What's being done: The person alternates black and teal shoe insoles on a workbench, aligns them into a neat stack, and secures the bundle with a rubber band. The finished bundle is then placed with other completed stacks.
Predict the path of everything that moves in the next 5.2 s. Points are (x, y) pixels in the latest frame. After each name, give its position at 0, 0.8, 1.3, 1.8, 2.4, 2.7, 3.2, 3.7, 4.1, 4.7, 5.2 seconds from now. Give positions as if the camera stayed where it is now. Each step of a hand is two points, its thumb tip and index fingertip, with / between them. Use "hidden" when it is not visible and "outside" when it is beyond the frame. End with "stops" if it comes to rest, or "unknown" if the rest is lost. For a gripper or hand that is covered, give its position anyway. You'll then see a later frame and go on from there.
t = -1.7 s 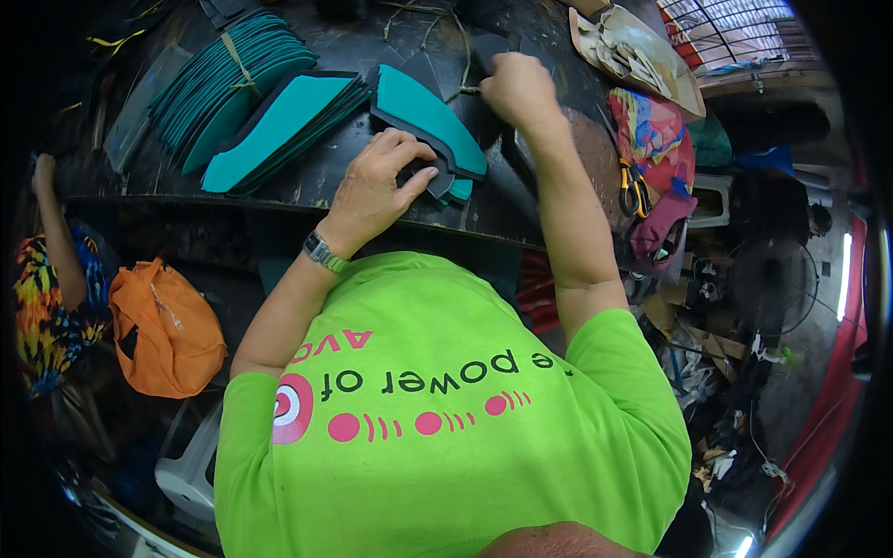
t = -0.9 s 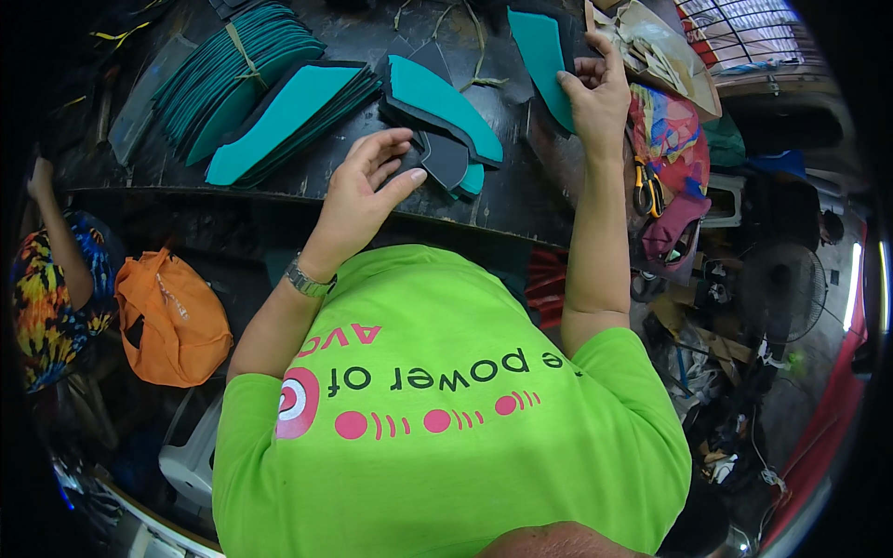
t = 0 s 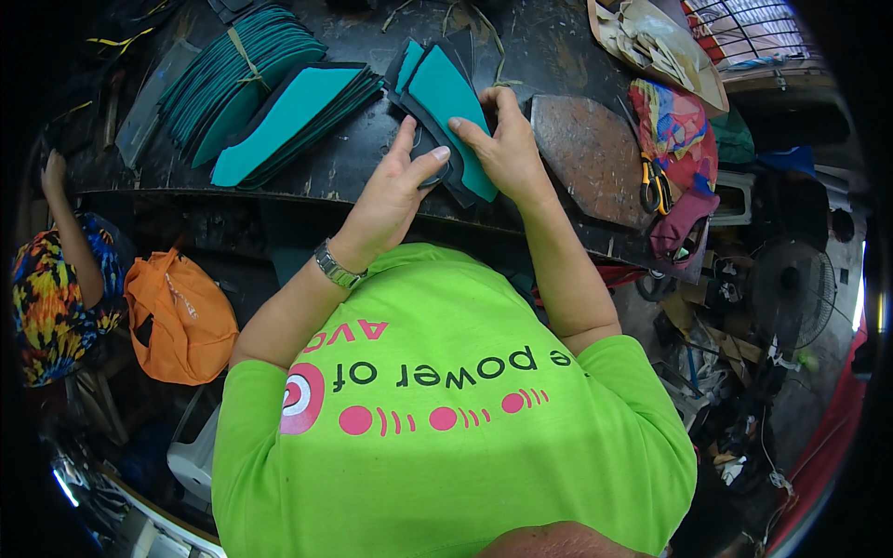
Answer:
stack of teal and black insoles: (435, 123) (435, 141) (451, 148) (441, 147) (430, 143) (425, 141) (424, 135) (423, 135) (419, 134) (377, 134) (284, 111)
left hand: (443, 148)/(423, 121) (372, 118)/(367, 79) (430, 162)/(438, 134) (388, 179)/(387, 125) (393, 179)/(376, 127) (398, 178)/(346, 110) (384, 181)/(375, 119) (365, 177)/(383, 117) (360, 173)/(378, 115) (315, 192)/(337, 163) (233, 188)/(242, 142)
right hand: (452, 123)/(477, 98) (490, 165)/(475, 116) (485, 177)/(471, 122) (489, 174)/(485, 120) (497, 162)/(482, 116) (488, 156)/(482, 99) (491, 154)/(474, 94) (491, 145)/(470, 97) (486, 142)/(464, 97) (474, 78)/(440, 75) (333, 50)/(317, 41)

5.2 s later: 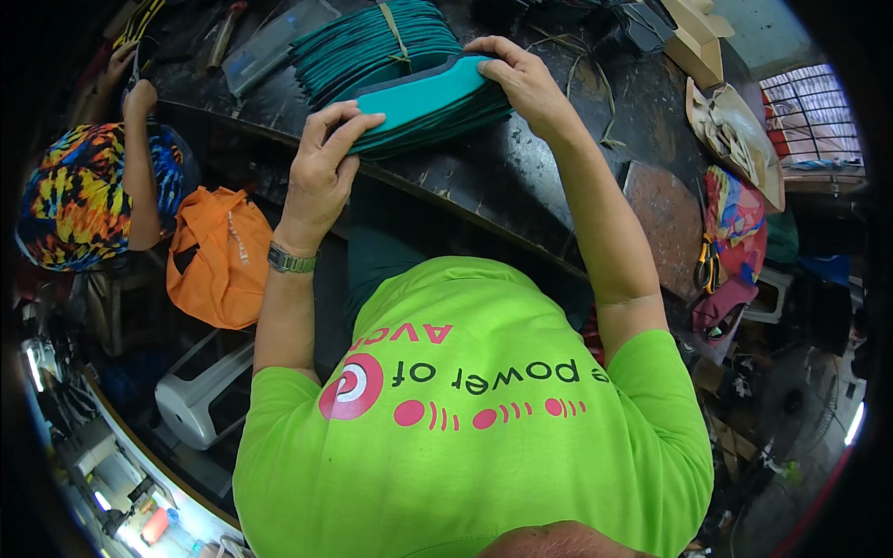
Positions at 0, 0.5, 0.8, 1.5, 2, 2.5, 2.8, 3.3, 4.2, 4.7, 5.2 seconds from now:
stack of teal and black insoles: (423, 100) (414, 106) (427, 101) (427, 101) (432, 100) (423, 104) (402, 109) (438, 121) (453, 129) stops
olive tying string: (589, 67) (589, 67) (589, 67) (592, 83) (595, 86) stops
left hand: (349, 152)/(379, 113) (333, 159)/(321, 117) (309, 149)/(304, 123) (427, 148)/(425, 121) (401, 113)/(387, 74) (305, 128)/(301, 115) (356, 141)/(340, 120) (343, 107)/(371, 103) (474, 122)/(463, 124) (388, 139)/(403, 112) (434, 178)/(399, 121)
right hand: (477, 62)/(463, 48) (484, 62)/(475, 55) (519, 67)/(525, 56) (578, 127)/(580, 127) (567, 134)/(571, 131) (525, 106)/(534, 75) (449, 115)/(436, 85) (481, 105)/(473, 90) (487, 169)/(476, 116) (467, 156)/(451, 104) (470, 145)/(440, 89)

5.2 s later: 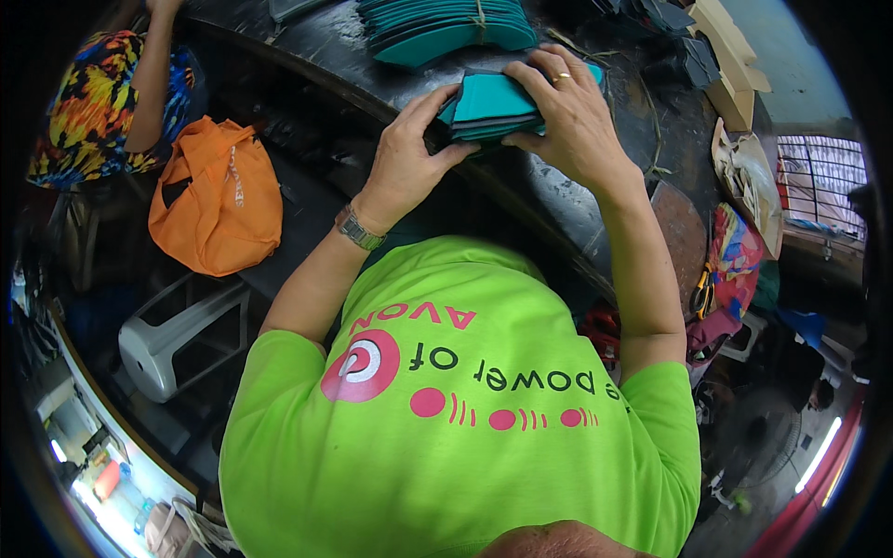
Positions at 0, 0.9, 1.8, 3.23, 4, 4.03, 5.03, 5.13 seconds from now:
stack of teal and black insoles: (505, 106) (528, 97) (539, 110) (551, 105) (720, 172) (719, 178) (582, 180) (583, 180)
left hand: (477, 150)/(454, 84) (498, 118)/(505, 62) (491, 109)/(501, 76) (522, 95)/(525, 67) (518, 119)/(518, 69) (521, 118)/(520, 65) (542, 201)/(564, 162) (540, 201)/(563, 156)
right hand: (518, 126)/(509, 64) (543, 128)/(561, 71) (555, 146)/(569, 85) (543, 134)/(570, 80) (769, 185)/(742, 137) (776, 199)/(746, 142) (612, 214)/(624, 192) (616, 215)/(628, 196)

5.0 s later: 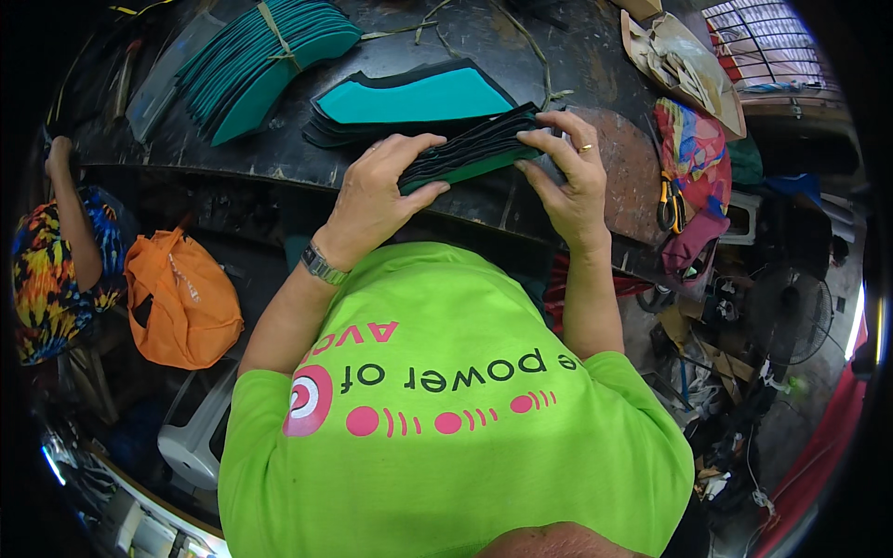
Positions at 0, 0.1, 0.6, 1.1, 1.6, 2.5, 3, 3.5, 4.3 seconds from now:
stack of teal and black insoles: (469, 149) (469, 149) (473, 158) (474, 164) (478, 162) (488, 172) (486, 175) (481, 170) (406, 86)
left hand: (438, 189)/(440, 140) (437, 189)/(437, 133) (441, 197)/(439, 129) (442, 198)/(438, 123) (452, 204)/(442, 126) (459, 210)/(442, 132) (447, 218)/(452, 123) (434, 202)/(453, 139) (373, 87)/(347, 61)
right hand: (521, 167)/(522, 139) (526, 168)/(526, 144) (542, 198)/(537, 172) (540, 215)/(533, 187) (536, 195)/(534, 158) (541, 223)/(531, 169) (552, 217)/(532, 180) (528, 191)/(525, 129) (456, 65)/(460, 36)

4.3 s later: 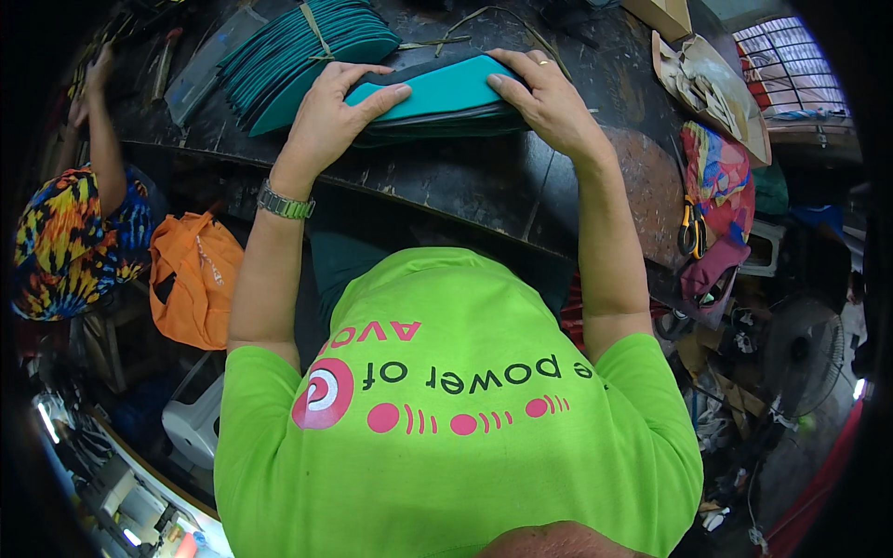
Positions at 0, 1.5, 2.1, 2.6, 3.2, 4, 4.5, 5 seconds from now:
stack of teal and black insoles: (440, 95) (456, 139) (472, 139) (460, 136) (461, 137) (406, 124) (387, 135) (467, 164)
olive tying string: (502, 21) (502, 21) (502, 21) (502, 21) (502, 21) (502, 21) (523, 73) (519, 48)
left hand: (407, 94)/(384, 67) (421, 197)/(430, 93) (448, 173)/(459, 81) (441, 162)/(418, 75) (417, 176)/(431, 83) (405, 166)/(398, 117) (346, 172)/(415, 150) (462, 210)/(464, 157)
right hand: (488, 78)/(493, 49) (489, 188)/(503, 79) (493, 186)/(499, 95) (483, 185)/(514, 82) (474, 183)/(504, 89) (550, 115)/(576, 62) (522, 127)/(523, 118) (486, 176)/(474, 168)

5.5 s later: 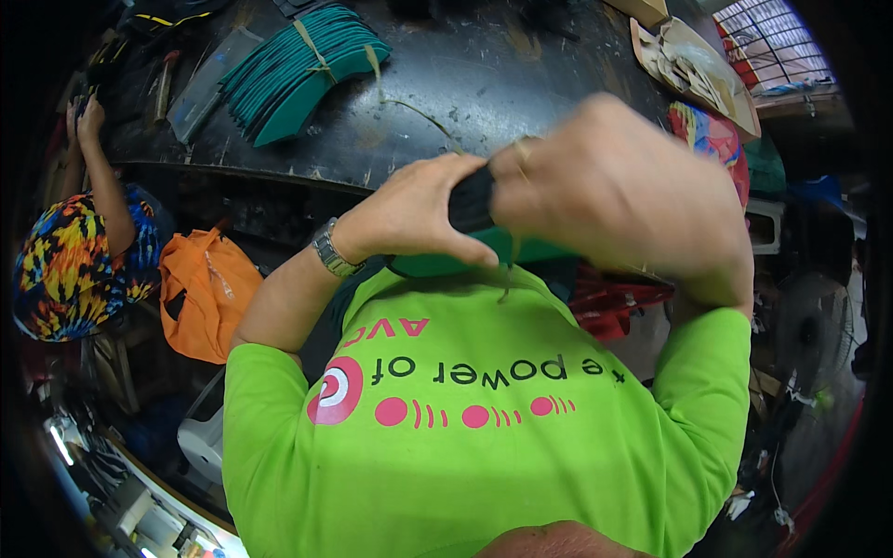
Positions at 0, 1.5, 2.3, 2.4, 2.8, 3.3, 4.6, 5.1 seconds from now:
stack of teal and black insoles: (477, 223) (440, 139) (435, 134) (433, 137) (431, 140) (440, 151) (450, 149) (461, 179)
olive tying string: (495, 174) (472, 127) (449, 138) (450, 139) (390, 97) (392, 115) (433, 138) (434, 149)
left hand: (488, 266)/(481, 171) (463, 143)/(459, 115) (432, 96)/(419, 87) (434, 93)/(420, 89) (416, 109)/(405, 101) (423, 118)/(416, 114) (430, 144)/(435, 141) (425, 150)/(426, 149)
right hand: (546, 225)/(553, 211) (489, 149)/(480, 141) (472, 132)/(464, 122) (472, 134)/(466, 125) (467, 136)/(470, 126) (471, 151)/(466, 141) (451, 126)/(432, 85) (448, 151)/(438, 136)

